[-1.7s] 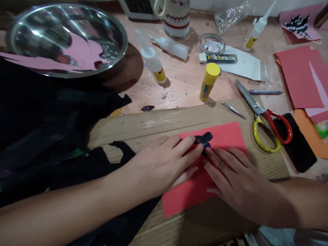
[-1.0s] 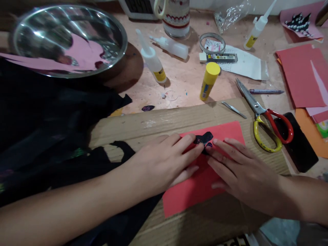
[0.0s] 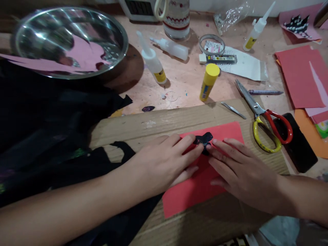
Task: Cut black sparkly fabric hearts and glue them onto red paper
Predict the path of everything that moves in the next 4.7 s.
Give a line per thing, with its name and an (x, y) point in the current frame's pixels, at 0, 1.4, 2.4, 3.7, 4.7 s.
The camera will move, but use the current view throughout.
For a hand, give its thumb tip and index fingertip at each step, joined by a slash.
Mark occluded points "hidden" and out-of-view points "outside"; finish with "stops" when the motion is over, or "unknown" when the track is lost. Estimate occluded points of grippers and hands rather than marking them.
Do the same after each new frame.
right hand: (210, 178)/(208, 160) (210, 177)/(207, 160) (214, 171)/(209, 161) (211, 169)/(209, 161) (213, 166)/(210, 157)

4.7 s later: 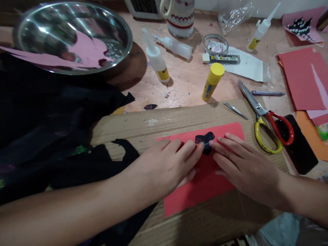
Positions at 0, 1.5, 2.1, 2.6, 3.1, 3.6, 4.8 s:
black sparkly fabric heart: (207, 149) (207, 149) (206, 158) (204, 162) (204, 148) stops
left hand: (192, 164)/(199, 146) (197, 164)/(201, 147) (199, 166)/(201, 147) (200, 168)/(201, 151) (194, 161)/(198, 153) stops
right hand: (215, 166)/(211, 157) (215, 173)/(213, 162) (215, 182)/(214, 173) (214, 185)/(215, 177) (214, 171)/(214, 164) (214, 171)/(213, 163) (215, 168)/(215, 161)

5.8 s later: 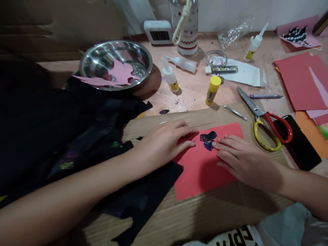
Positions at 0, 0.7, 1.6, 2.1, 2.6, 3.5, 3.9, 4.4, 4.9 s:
left hand: (194, 142)/(196, 132) (195, 136)/(191, 112) (191, 112)/(188, 111) (195, 114)/(190, 117) (210, 138)/(207, 140) (199, 156)/(208, 146) (196, 159)/(208, 146) (196, 159)/(207, 143) (199, 158)/(210, 143)
right hand: (217, 162)/(215, 155) (216, 161)/(216, 155) (215, 160)/(217, 155) (216, 161)/(216, 156) (215, 162)/(214, 155) (222, 162)/(215, 154) (224, 160)/(215, 155) stops

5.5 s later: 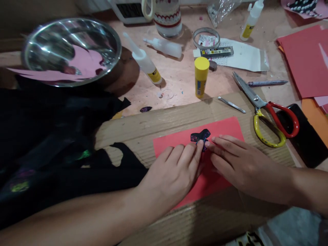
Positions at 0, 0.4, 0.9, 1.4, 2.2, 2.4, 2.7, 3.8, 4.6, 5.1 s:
purple pen: (268, 83) (268, 83) (268, 83) (268, 83) (268, 83) (268, 83) (268, 83) (268, 83) (262, 81) (253, 147)
left hand: (195, 161)/(200, 142) (193, 163)/(201, 144) (199, 161)/(203, 142) (200, 164)/(201, 142) (201, 166)/(201, 143) (196, 168)/(198, 149) (197, 167)/(202, 146) (198, 161)/(201, 145) (201, 161)/(201, 144) (189, 161)/(200, 148)
right hand: (220, 163)/(209, 155) (219, 163)/(208, 155) (219, 164)/(208, 154) (220, 166)/(208, 154) (222, 168)/(209, 156) (223, 169)/(209, 158) (223, 169)/(210, 159) (219, 167)/(228, 169) (271, 81)/(269, 82) (214, 144)/(214, 147)

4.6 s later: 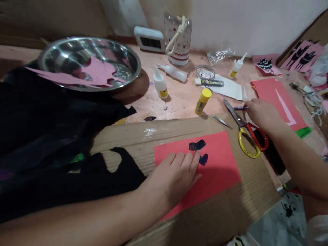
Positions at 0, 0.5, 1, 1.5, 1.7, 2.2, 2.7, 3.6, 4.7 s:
purple pen: (242, 107) (240, 152) (236, 145) (235, 145) (235, 145) (236, 144) (221, 130) (218, 125) (219, 134)
left hand: (195, 170)/(196, 153) (184, 169)/(195, 157) (198, 170)/(197, 152) (198, 170)/(195, 154) (199, 170)/(196, 153) (197, 171)/(196, 153) (197, 169)/(189, 165) (198, 171)/(197, 153) (194, 167)/(193, 158)
right hand: (248, 109)/(247, 109) (212, 150)/(211, 153) (205, 141)/(217, 146) (204, 142)/(216, 146) (204, 141)/(215, 147) (203, 141)/(215, 146) (193, 134)/(206, 140) (195, 122)/(208, 131) (191, 138)/(203, 146)

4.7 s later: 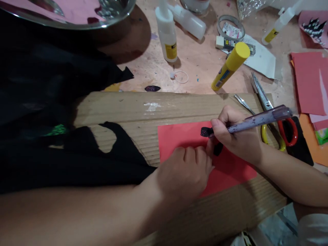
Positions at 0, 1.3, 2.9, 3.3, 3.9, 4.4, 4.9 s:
purple pen: (252, 122) (277, 96) (301, 142) stops
yellow glue stick: (225, 72) (225, 72) (223, 95) (227, 123) (244, 226) (243, 232) (232, 227)
yellow glue stick cap: (240, 54) (240, 54) (213, 89) (229, 106) hidden hidden hidden
left hand: (206, 156)/(205, 146) (219, 148)/(205, 144) (184, 194)/(181, 192) (183, 199)/(180, 198) (181, 200)/(178, 195) (181, 202)/(178, 196) (180, 204)/(179, 197)
right hand: (209, 121)/(224, 134) (269, 87)/(266, 71) (207, 94)/(213, 88) unknown

